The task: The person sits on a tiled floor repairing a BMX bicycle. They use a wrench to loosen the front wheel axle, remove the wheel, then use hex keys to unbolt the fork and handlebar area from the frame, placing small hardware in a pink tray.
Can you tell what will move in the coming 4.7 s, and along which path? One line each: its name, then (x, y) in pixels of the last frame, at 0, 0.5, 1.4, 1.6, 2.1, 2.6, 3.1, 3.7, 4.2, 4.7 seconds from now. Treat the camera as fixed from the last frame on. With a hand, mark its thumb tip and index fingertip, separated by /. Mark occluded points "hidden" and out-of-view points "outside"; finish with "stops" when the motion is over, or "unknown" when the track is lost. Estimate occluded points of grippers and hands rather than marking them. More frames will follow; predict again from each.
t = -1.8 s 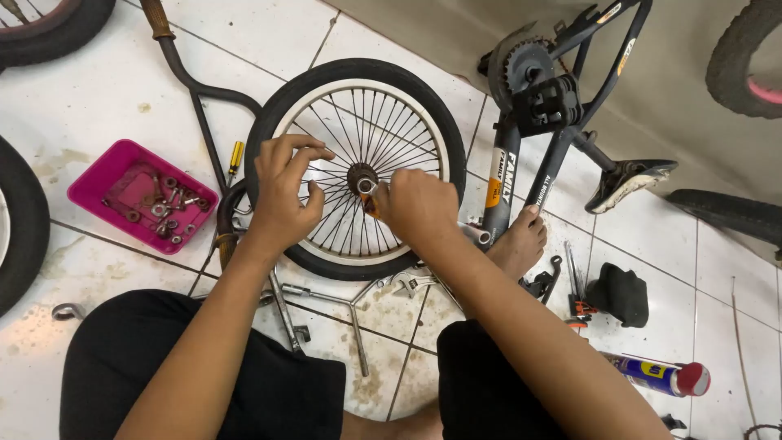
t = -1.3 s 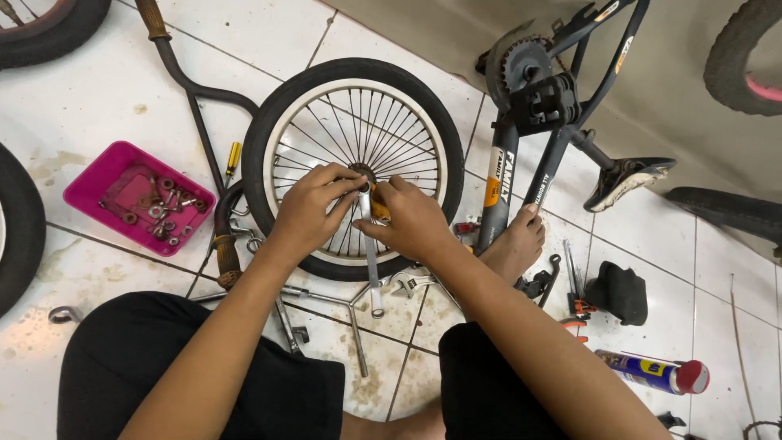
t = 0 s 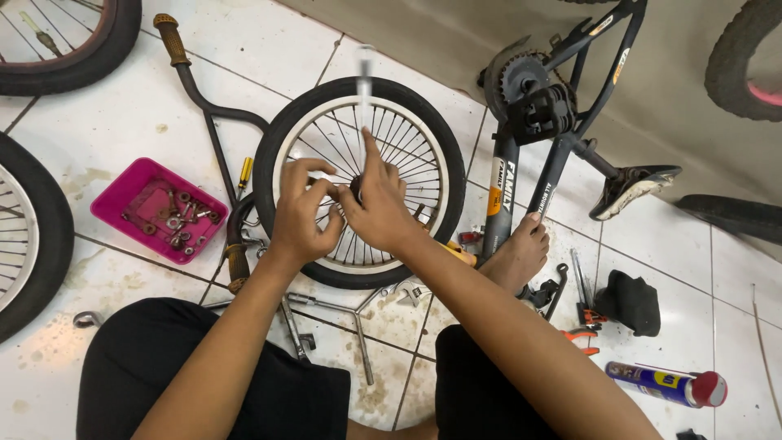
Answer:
long silver ring wrench: (365, 116) (420, 236) (354, 252) (424, 219) (414, 141) (374, 254) (403, 130) (428, 218) (431, 176) (356, 121)
left hand: (332, 208)/(336, 197) (308, 208)/(313, 179) (320, 210)/(330, 176) (319, 208)/(330, 176) (320, 211)/(335, 174) (323, 206)/(331, 174) (327, 205)/(333, 174) (329, 204)/(328, 165) (328, 204)/(329, 166) (336, 206)/(336, 168)
right hand: (341, 188)/(369, 129) (363, 243)/(382, 239) (356, 248)/(350, 222) (380, 224)/(386, 225) (373, 209)/(387, 205) (360, 247)/(354, 230) (380, 215)/(384, 175) (373, 223)/(380, 218) (358, 217)/(366, 221) (351, 223)/(369, 165)

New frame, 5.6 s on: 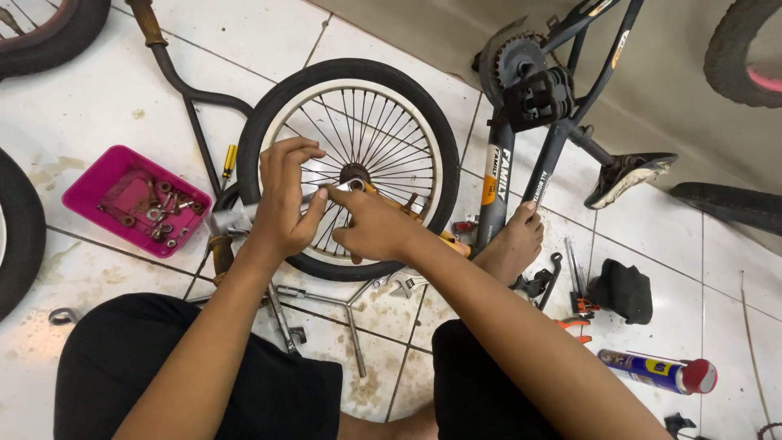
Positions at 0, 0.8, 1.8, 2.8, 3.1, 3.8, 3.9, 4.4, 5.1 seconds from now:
long silver ring wrench: (286, 205) (419, 213) (356, 248) (377, 244) (403, 121) (245, 247) stops
small metal axle nut: (356, 186) (358, 186) (356, 184) (356, 186) (356, 184) (332, 195) (329, 197) (312, 204) (312, 204)
left hand: (322, 193)/(322, 154) (347, 203)/(357, 168) (315, 198)/(321, 198) (309, 191)/(313, 154) (314, 193)/(319, 156) (323, 207)/(326, 165) (328, 203)/(325, 166) (288, 214)/(287, 198) (287, 192)/(291, 193)
right hand: (345, 232)/(325, 185) (385, 220)/(388, 218) (336, 230)/(345, 239) (375, 243)/(350, 215) (396, 205)/(394, 143) (357, 291)/(344, 252) (362, 289)/(350, 254) (365, 283)/(356, 256) (367, 265)/(357, 241)

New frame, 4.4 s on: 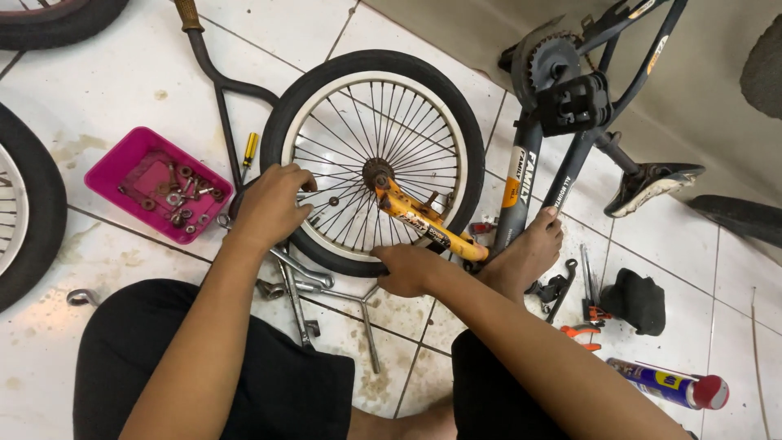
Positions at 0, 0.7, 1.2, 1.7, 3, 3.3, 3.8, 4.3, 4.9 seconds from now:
left hand: (309, 208)/(310, 192) (309, 186)/(313, 187) (315, 160)/(310, 150) (309, 147)/(282, 138) (334, 142)/(310, 108) (389, 198)/(394, 183) (393, 199)/(389, 182) (382, 190)/(382, 171) (306, 158)/(287, 161)
right hand: (381, 281)/(373, 253) (385, 264)/(375, 239) (386, 255)/(376, 230) (383, 230)/(416, 182) (401, 226)/(419, 207) (393, 226)/(412, 197) (394, 218)/(406, 182) (396, 223)/(409, 184) (405, 228)/(427, 221)

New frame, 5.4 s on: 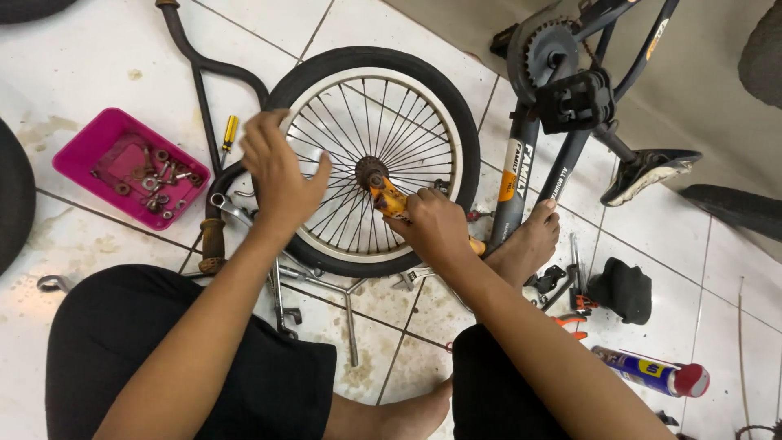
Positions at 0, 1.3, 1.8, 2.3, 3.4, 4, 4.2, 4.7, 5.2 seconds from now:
stubby red screwdriver: (474, 216) (474, 216) (474, 216) (474, 216) (473, 212) (415, 146) (389, 147) (370, 137) (370, 137)
left hand: (323, 156)/(289, 121) (370, 185)/(375, 169) (378, 187)/(377, 166) (368, 186)/(368, 180) (377, 193)/(368, 176) (377, 194)/(363, 171) (375, 194)/(366, 162) (375, 196)/(367, 158) (374, 195)/(361, 157)
right hand: (389, 221)/(412, 212) (389, 222)/(411, 213) (388, 222)/(410, 207) (382, 221)/(398, 184) (466, 217)/(468, 205) (421, 144)/(420, 132) (389, 144)/(382, 129) (368, 136)/(365, 121) (362, 147)/(355, 123)

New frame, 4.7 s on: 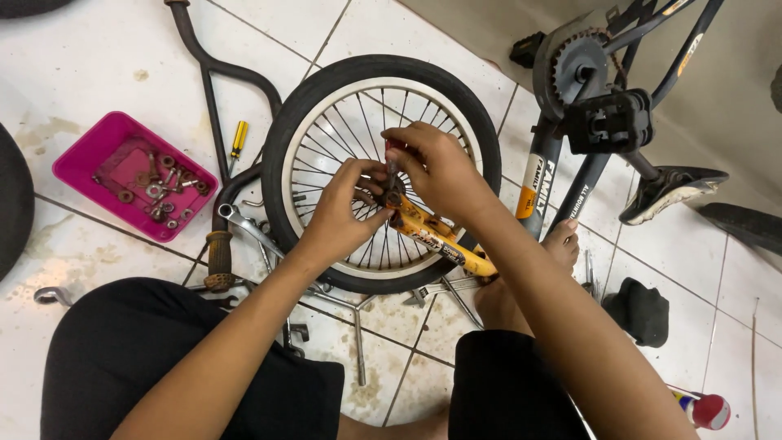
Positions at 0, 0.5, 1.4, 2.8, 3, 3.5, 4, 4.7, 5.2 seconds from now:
stubby red screwdriver: (392, 154) (390, 152) (397, 151) hidden hidden (403, 144) (432, 208) hidden hidden
left hand: (392, 213)/(385, 173) (390, 212)/(378, 171) (389, 213)/(376, 166) (391, 209)/(354, 149) (392, 210)/(355, 148) (396, 215)/(379, 186) (392, 211)/(384, 202) (385, 225)/(374, 159) (379, 228)/(367, 184)
right hand: (389, 152)/(385, 135) (380, 162)/(373, 136) (386, 156)/(385, 141) (358, 163)/(370, 153) (364, 158)/(375, 150) (388, 146)/(397, 140) (405, 212)/(410, 196) (409, 247)/(432, 220) (406, 245)/(430, 230)

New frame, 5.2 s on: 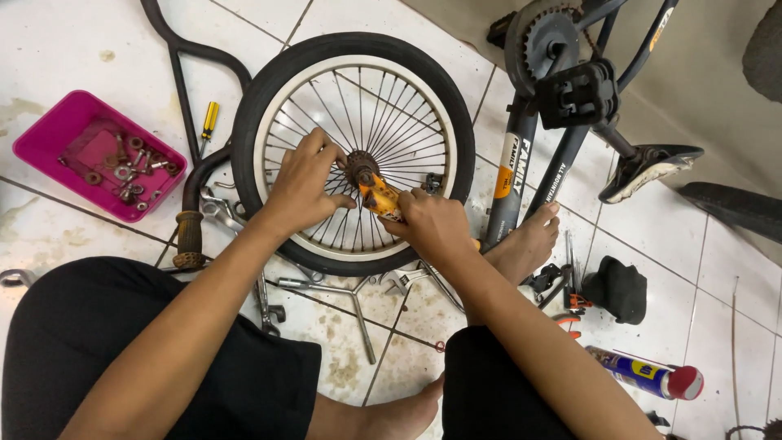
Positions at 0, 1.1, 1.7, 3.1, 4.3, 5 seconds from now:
stubby red screwdriver: hidden (409, 200) (391, 198) (401, 178) stops
left hand: (355, 207)/(341, 163) (361, 188)/(361, 164) (364, 190)/(366, 173) (363, 186)/(356, 175) (361, 185)/(365, 162) (369, 189)/(369, 168)
right hand: (384, 225)/(408, 210) (374, 215)/(396, 186) (360, 204)/(375, 175) (390, 180)/(382, 166) (382, 188)/(380, 172) (381, 187)/(378, 172)

